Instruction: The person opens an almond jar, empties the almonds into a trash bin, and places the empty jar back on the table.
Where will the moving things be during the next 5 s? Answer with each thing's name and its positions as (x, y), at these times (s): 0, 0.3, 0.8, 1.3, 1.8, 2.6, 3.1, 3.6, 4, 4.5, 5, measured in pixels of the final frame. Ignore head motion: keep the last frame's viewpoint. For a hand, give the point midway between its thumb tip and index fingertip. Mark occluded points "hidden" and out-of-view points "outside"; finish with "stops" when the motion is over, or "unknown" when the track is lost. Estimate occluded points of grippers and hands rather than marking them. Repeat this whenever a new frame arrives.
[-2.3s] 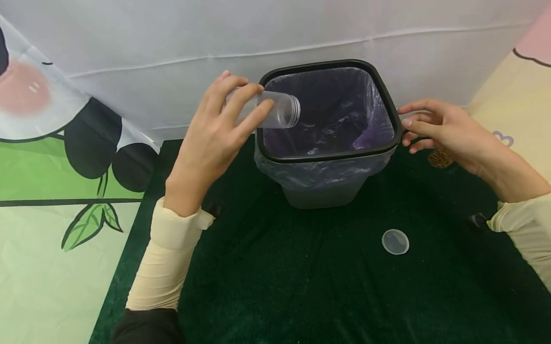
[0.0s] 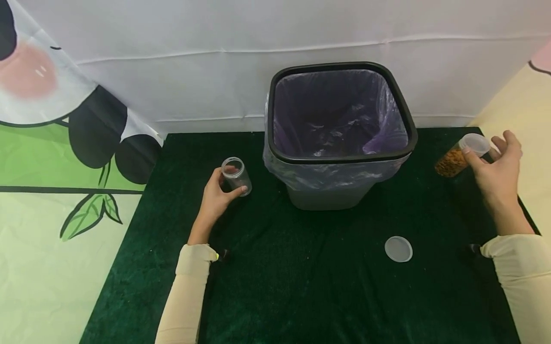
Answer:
clear jar of almonds: (459, 159) (458, 158) (460, 159) (458, 160) (445, 162) (418, 196) (372, 220) (357, 227) (349, 231) (347, 238) (337, 248)
translucent round screw lid: (474, 145) (474, 144) (474, 144) (470, 146) (458, 143) (424, 173) (358, 208) (334, 221) (325, 227) (318, 233) (308, 243)
left hand: (232, 177) (231, 178) (213, 169) (185, 158) (179, 154) (232, 159) (275, 183) (312, 223) (325, 233) (321, 234) (317, 243)
right hand: (475, 140) (469, 142) (457, 146) (451, 148) (442, 148) (405, 177) (348, 212) (331, 225) (325, 230) (324, 235) (316, 248)

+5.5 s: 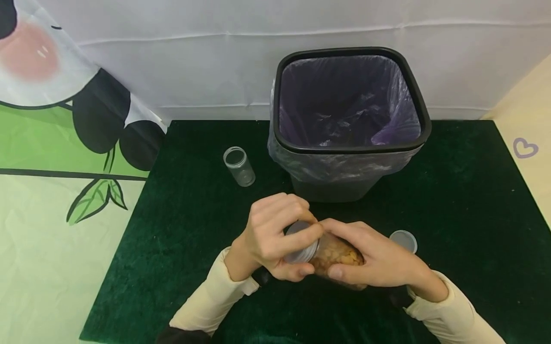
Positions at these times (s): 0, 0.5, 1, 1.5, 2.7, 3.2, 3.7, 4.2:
clear jar of almonds: (330, 253) (320, 246) (315, 247) (314, 234) (347, 219) (345, 222) (348, 219) (351, 226)
translucent round screw lid: (300, 242) (293, 229) hidden hidden (321, 209) (318, 213) (322, 209) (325, 217)
left hand: (311, 247) (295, 228) (291, 225) (292, 209) (319, 208) (317, 212) (318, 210) (319, 219)
right hand: (309, 253) (298, 247) (294, 247) (298, 229) (328, 220) (327, 225) stops

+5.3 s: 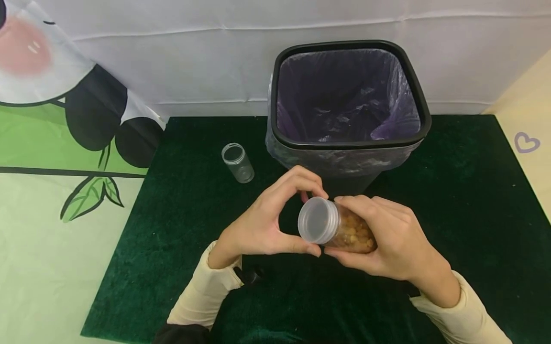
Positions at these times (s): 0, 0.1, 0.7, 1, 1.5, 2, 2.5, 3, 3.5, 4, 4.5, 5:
clear jar of almonds: (346, 227) (346, 225) (343, 214) stops
translucent round screw lid: (318, 221) (316, 218) (316, 206) stops
left hand: (315, 223) (314, 220) (315, 215) (314, 212) (312, 206) (314, 213) (310, 212) (311, 216) (309, 215) (309, 211) stops
right hand: (325, 226) (326, 224) (326, 213) stops

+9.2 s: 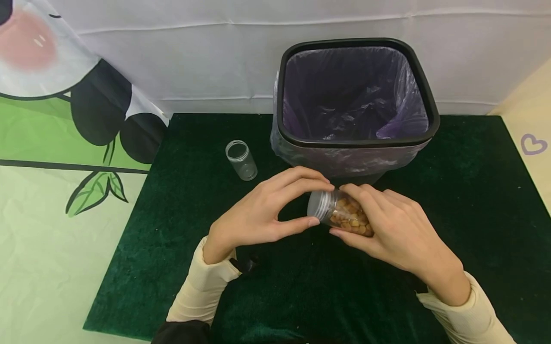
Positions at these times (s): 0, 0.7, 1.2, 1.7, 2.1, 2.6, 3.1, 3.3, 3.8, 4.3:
clear jar of almonds: (346, 212) (346, 211) (348, 211) (351, 211) (352, 212) (352, 214) (349, 212) (349, 213) (362, 209) (398, 181)
translucent round screw lid: (320, 204) (319, 202) (317, 203) (314, 207) (312, 211) (315, 224) (314, 229) stops
left hand: (316, 206) (315, 197) (312, 201) (302, 203) (300, 206) (310, 223) (308, 228) (307, 230) (305, 227) (278, 186)
right hand: (330, 212) (331, 211) (332, 212) (335, 211) (338, 213) (337, 214) (335, 214) (335, 215) (347, 208) (379, 184)

